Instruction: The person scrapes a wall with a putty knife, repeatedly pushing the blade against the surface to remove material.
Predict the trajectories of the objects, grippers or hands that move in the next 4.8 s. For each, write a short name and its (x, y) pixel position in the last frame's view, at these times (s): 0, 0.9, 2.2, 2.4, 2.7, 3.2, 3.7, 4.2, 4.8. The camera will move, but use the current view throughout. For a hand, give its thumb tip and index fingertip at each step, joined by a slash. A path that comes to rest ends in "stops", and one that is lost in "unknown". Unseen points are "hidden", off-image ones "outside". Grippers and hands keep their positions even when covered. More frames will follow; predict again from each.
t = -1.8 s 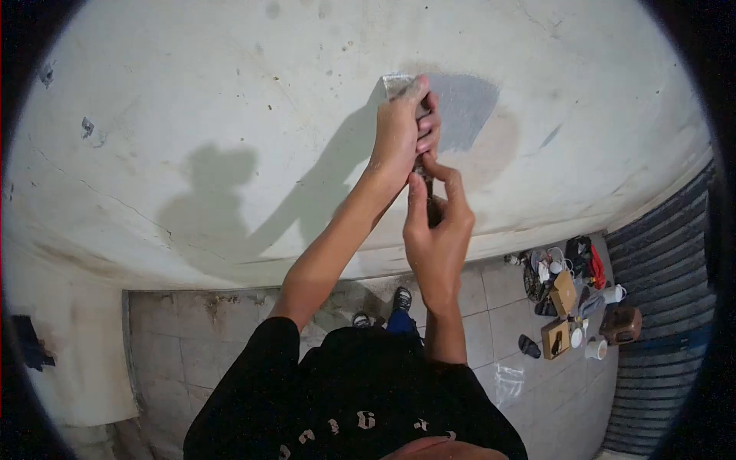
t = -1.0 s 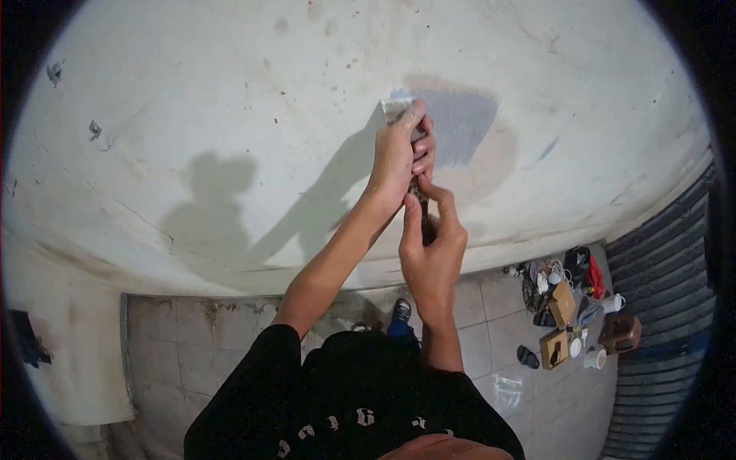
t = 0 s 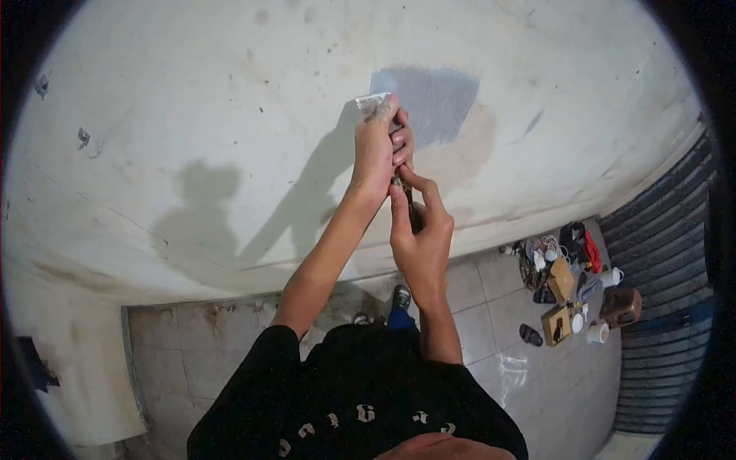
metal putty knife with dark handle: (392, 161) (386, 134) (407, 133) (406, 142) (403, 130) (410, 139) (417, 145) (428, 144) (432, 131)
left hand: (398, 97)/(403, 123) (385, 74)/(395, 103) (413, 73)/(419, 101) (411, 77)/(418, 103) (409, 70)/(414, 97) (417, 79)/(422, 107) (426, 80)/(430, 105) (433, 77)/(438, 103) (440, 73)/(441, 98)
right hand: (399, 186)/(404, 168) (391, 174)/(396, 156) (408, 171)/(415, 155) (409, 173)/(416, 157) (404, 164)/(410, 149) (412, 171)/(417, 158) (422, 169)/(428, 155) (432, 164)/(437, 153) (434, 161)/(441, 147)

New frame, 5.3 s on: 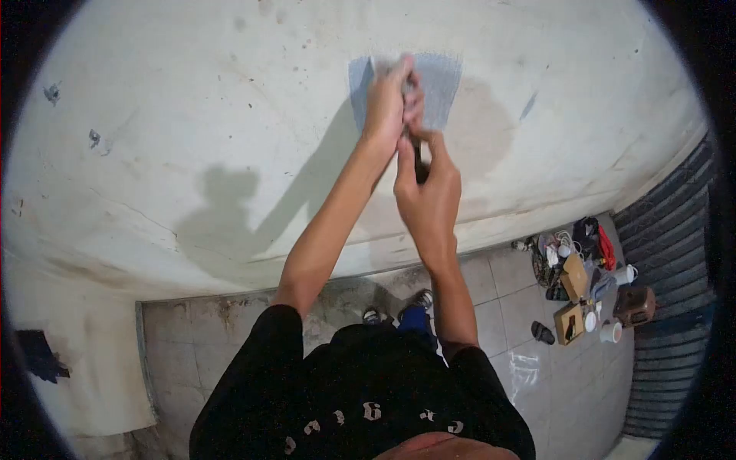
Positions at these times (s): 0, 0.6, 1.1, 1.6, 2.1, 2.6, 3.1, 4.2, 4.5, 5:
metal putty knife with dark handle: (406, 115) (425, 115) (389, 303) (376, 354) (371, 272) (371, 212) (374, 192) stops
left hand: (411, 56)/(413, 79) (426, 54)/(430, 79) (376, 365)/(378, 371) (369, 348)/(371, 353) (342, 274)/(366, 269) (358, 167)/(372, 162) (362, 141)/(378, 145) (364, 142)/(380, 152) (363, 141)/(379, 152) (355, 147)/(377, 151)
right hand: (406, 144)/(411, 134) (432, 146)/(436, 129) (483, 357)/(488, 358) (464, 342)/(468, 339) (377, 280)/(380, 287) (380, 232)/(380, 220) (383, 214)/(385, 198) stops

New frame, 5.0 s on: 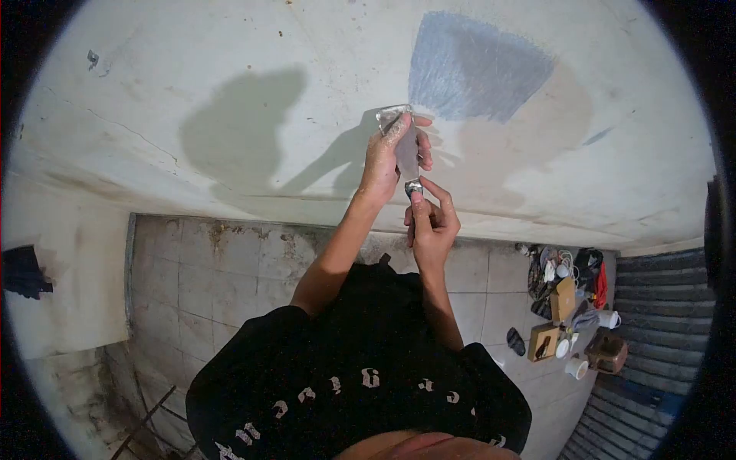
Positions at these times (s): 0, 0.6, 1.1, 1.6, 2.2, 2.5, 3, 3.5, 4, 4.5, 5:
metal putty knife with dark handle: (409, 171) (412, 171) (412, 169) (409, 144) (409, 173) (408, 172) (411, 172) (413, 170) (415, 153) (412, 141) (413, 143)
left hand: (405, 113)/(427, 124) (405, 110)/(426, 126) (408, 108)/(423, 131) (414, 71)/(430, 98) (412, 110)/(427, 129) (411, 109)/(426, 131) (413, 109)/(425, 132) (414, 104)/(425, 131) (416, 79)/(428, 109) (423, 61)/(431, 93) (425, 64)/(430, 96)
right hand: (414, 196)/(418, 181) (417, 195)/(419, 180) (414, 193)/(417, 180) (409, 175)/(416, 158) (411, 195)/(416, 180) (412, 196)/(415, 181) (416, 195)/(419, 179) (416, 197)/(420, 181) (418, 184)/(422, 168) (416, 166)/(421, 149) (417, 170)/(421, 153)

